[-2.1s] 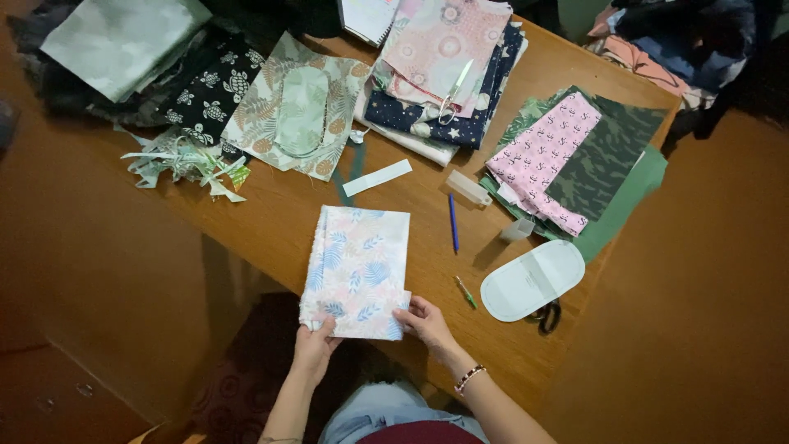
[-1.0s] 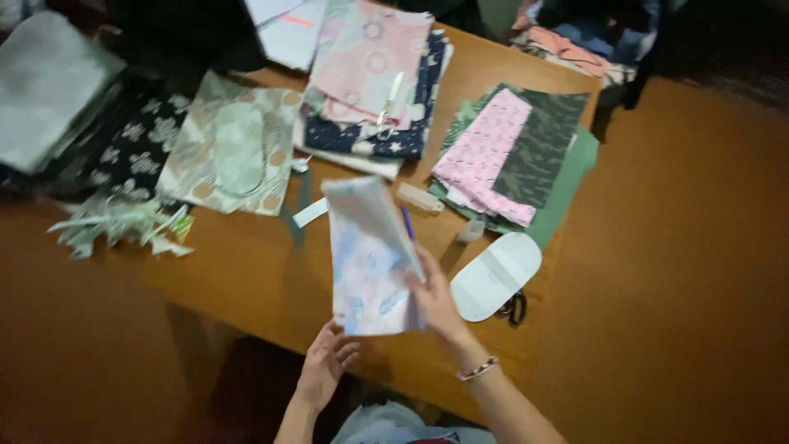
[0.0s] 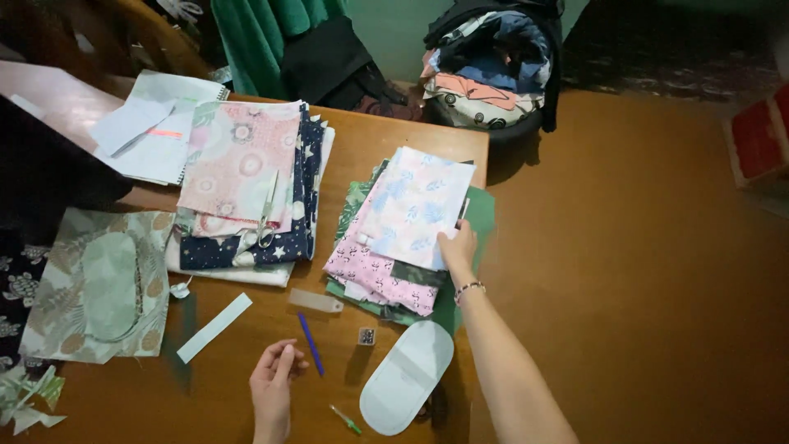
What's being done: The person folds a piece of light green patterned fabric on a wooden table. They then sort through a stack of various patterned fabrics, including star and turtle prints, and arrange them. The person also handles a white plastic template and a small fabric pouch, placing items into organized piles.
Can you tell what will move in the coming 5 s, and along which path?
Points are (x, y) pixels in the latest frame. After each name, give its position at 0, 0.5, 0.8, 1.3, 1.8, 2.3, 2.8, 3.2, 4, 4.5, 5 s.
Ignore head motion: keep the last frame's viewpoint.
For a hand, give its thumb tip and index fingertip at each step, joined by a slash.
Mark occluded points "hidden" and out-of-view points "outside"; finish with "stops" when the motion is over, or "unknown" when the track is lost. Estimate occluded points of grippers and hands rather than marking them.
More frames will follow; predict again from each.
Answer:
pastel blue and pink leaf-print fabric: (419, 207) (417, 219) (417, 219) (427, 214) (406, 198) (261, 65) (250, 154) (246, 159) stops
stack of pink anchor-print and green fabrics: (394, 261) (394, 261) (404, 263) (411, 267) (391, 252) (283, 163) (252, 208) (237, 213) stops
silver scissors: (265, 216) (265, 216) (265, 216) (265, 216) (273, 197) (260, 299) (244, 417) (268, 377) (300, 416) (326, 440) (275, 372)
left hand: (288, 348)/(295, 344) (341, 254)/(332, 243) (375, 239)/(349, 241) (382, 242)/(366, 239) (296, 196)/(291, 194) (237, 243)/(251, 245) (235, 399)/(239, 384) (272, 382)/(264, 376) (303, 429)/(314, 414) outside (200, 427)/(209, 418)
right hand: (443, 235)/(456, 223) (436, 255)/(461, 233) (443, 255)/(483, 252) (430, 248)/(461, 249) (415, 216)/(428, 212) (290, 105)/(295, 99) (287, 176)/(303, 161) (274, 328)/(285, 300) outside/(310, 434) outside (284, 398)/(287, 382)

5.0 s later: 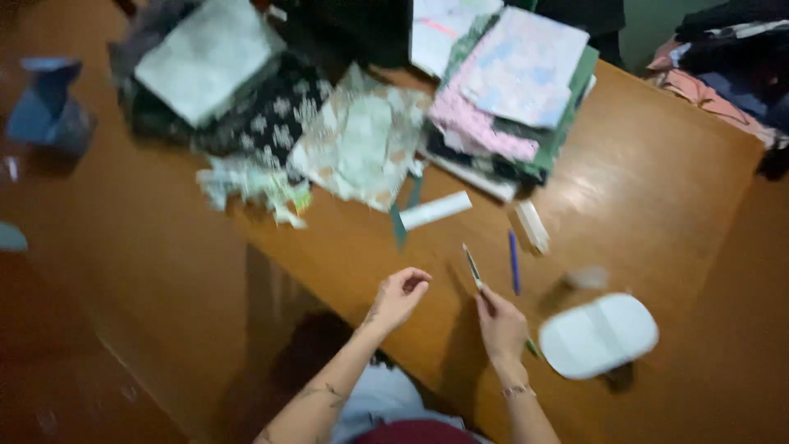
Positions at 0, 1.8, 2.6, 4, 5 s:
white paper strip: (435, 210) (356, 155) (330, 136) (342, 128) (190, 66)
white oval template: (598, 335) (598, 335) (636, 353) (358, 139) (353, 141)
left hand: (424, 284)/(430, 281) (355, 162)/(351, 161) (325, 138)/(327, 138) (340, 142)/(336, 139) (327, 151)/(324, 150)
right hand: (480, 298)/(482, 287) (529, 298)/(535, 296) (635, 367)/(650, 372) (358, 140)/(388, 144) (364, 145)/(383, 157)

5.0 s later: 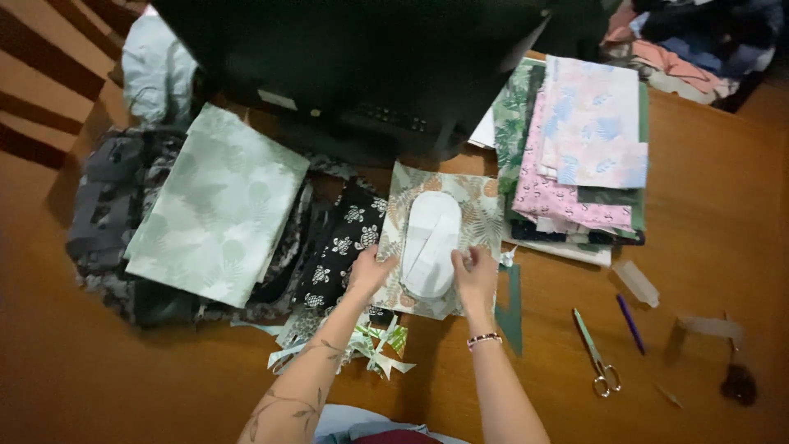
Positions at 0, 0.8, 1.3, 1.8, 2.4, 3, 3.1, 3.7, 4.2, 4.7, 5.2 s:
white oval template: (432, 243) (430, 245) (213, 206) (217, 207) (223, 217) (246, 246) (268, 258) (584, 194) (595, 133) stops
pineapple and leaf-print fabric: (438, 241) (440, 241) (221, 207) (222, 206) (237, 214) (248, 241) (269, 255) (590, 190) (595, 133) stops
folded light green patterned fabric: (218, 206) (218, 206) (216, 245) (213, 286) (212, 294) hidden hidden hidden hidden hidden hidden
black turtle-print fabric: (348, 253) (348, 253) (348, 253) (348, 253) (348, 253) (348, 253) (348, 253) (348, 253) (348, 253) (348, 253) (378, 252)
left hand: (398, 257)/(382, 249) (396, 255)/(385, 253) (173, 217)/(161, 198) (175, 190)/(167, 189) (199, 197)/(187, 196) (213, 219)/(200, 216) (238, 230)/(228, 223) (547, 183)/(506, 171) (547, 143)/(523, 127) (370, 239)/(363, 220) (343, 230)/(330, 226)
right hand: (455, 251)/(470, 251) (474, 265)/(486, 256) (264, 240)/(276, 232) (243, 222)/(284, 222) (264, 227)/(285, 229) (274, 243)/(297, 231) (306, 254)/(327, 238) (619, 191)/(641, 179) (600, 123)/(634, 103) (613, 162)/(623, 147) (532, 158)/(548, 148)

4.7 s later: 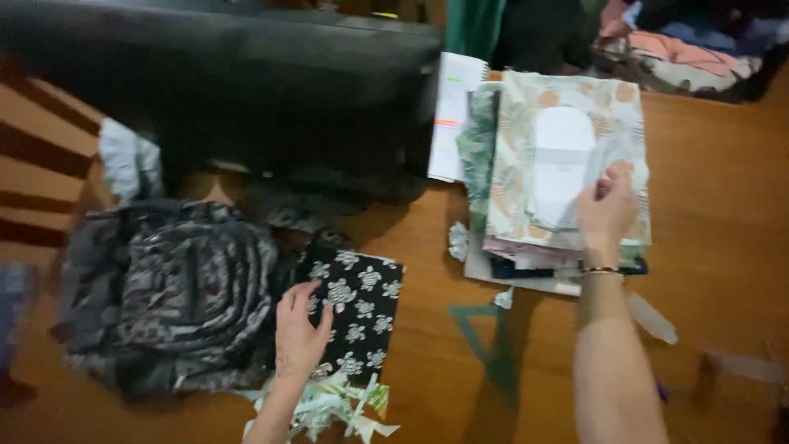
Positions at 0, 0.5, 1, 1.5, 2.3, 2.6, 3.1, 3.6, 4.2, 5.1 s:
black turtle-print fabric: (351, 314) (344, 313) (404, 354) (473, 313) (575, 192) (557, 162) (574, 160) (566, 172) stops
bunch of fabric scraps: (330, 407) (330, 407) (330, 407) (330, 407) hidden hidden hidden hidden (296, 411) (372, 371)
left hand: (329, 304)/(321, 283) (302, 295)/(292, 290) (382, 333)/(407, 315) (422, 302)/(427, 289) (513, 174)/(503, 171) (509, 141)/(497, 134) (543, 179)/(551, 147) (490, 294)/(495, 259) outside/(243, 407) (380, 399)/(373, 398)
right hand: (594, 187)/(604, 170) (492, 200)/(509, 186) (450, 338)/(427, 306) (555, 349)/(549, 353) (657, 173)/(680, 174) (620, 139)/(643, 127) (550, 156)/(570, 131) (547, 200)/(567, 178) outside/(348, 394) (369, 385)/(370, 368)

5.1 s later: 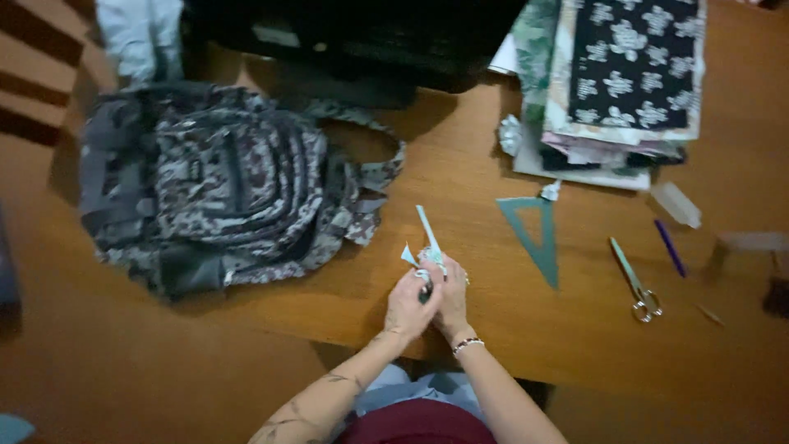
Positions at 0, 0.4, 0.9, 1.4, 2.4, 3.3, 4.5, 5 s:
bunch of fabric scraps: (428, 265) (439, 255) (618, 242) (734, 160) (738, 172) stops
small crumpled white paper: (550, 191) (550, 191) (550, 191) (550, 191) (549, 196) (584, 250) (719, 180) (719, 180)
larger crumpled white paper: (509, 134) (509, 134) (509, 134) (509, 134) (511, 139) (576, 258) (712, 177) (712, 177)
left hand: (439, 288)/(431, 289) (397, 262)/(395, 247) (438, 246)/(443, 243) (445, 233)/(448, 228) (517, 171)/(529, 126) (598, 282)/(611, 217) (586, 253)/(585, 235) (600, 288)/(608, 277)
right hand: (420, 281)/(423, 264) (431, 266)/(438, 247) (623, 231)/(649, 226) (745, 153)/(775, 150) (555, 209)/(571, 186) (602, 235)/(596, 226) (762, 263)/(773, 259) (695, 238)/(715, 222)

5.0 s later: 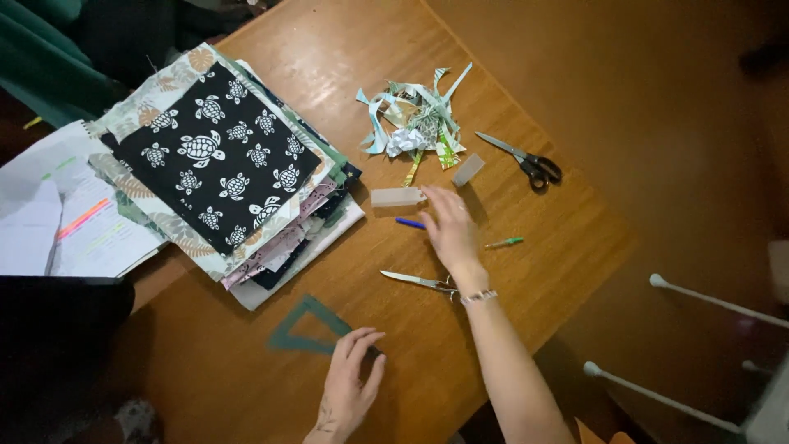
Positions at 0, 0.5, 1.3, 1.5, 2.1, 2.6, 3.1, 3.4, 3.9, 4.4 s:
silver scissors: (428, 284) (428, 284) (428, 284) (428, 284) (428, 284) (428, 284) (415, 282) (413, 276) (250, 141) (241, 158)
translucent plastic case cover with hang tab: (397, 196) (491, 202) (479, 161) (479, 154) (425, 155) (189, 149) (202, 157) stops
translucent plastic pin container: (469, 170) (469, 170) (460, 178) (463, 172) (424, 166) (202, 167) (223, 179) stops
left hand: (381, 355)/(383, 334) (418, 292)/(418, 268) (473, 186)/(473, 161) (474, 178)/(473, 162) (427, 175)/(420, 158) (225, 162)/(194, 163) (285, 278)/(255, 254) (299, 332)/(285, 318) (294, 318)/(283, 315) (293, 327)/(289, 320)
right hand: (423, 215)/(423, 190) (485, 212)/(500, 195) (475, 164)/(485, 150) (475, 162)/(478, 153) (471, 207)/(483, 179) (470, 233)/(470, 220) (419, 297)/(421, 277) (422, 291)/(422, 277) (255, 177)/(250, 159) (358, 197)/(355, 193)

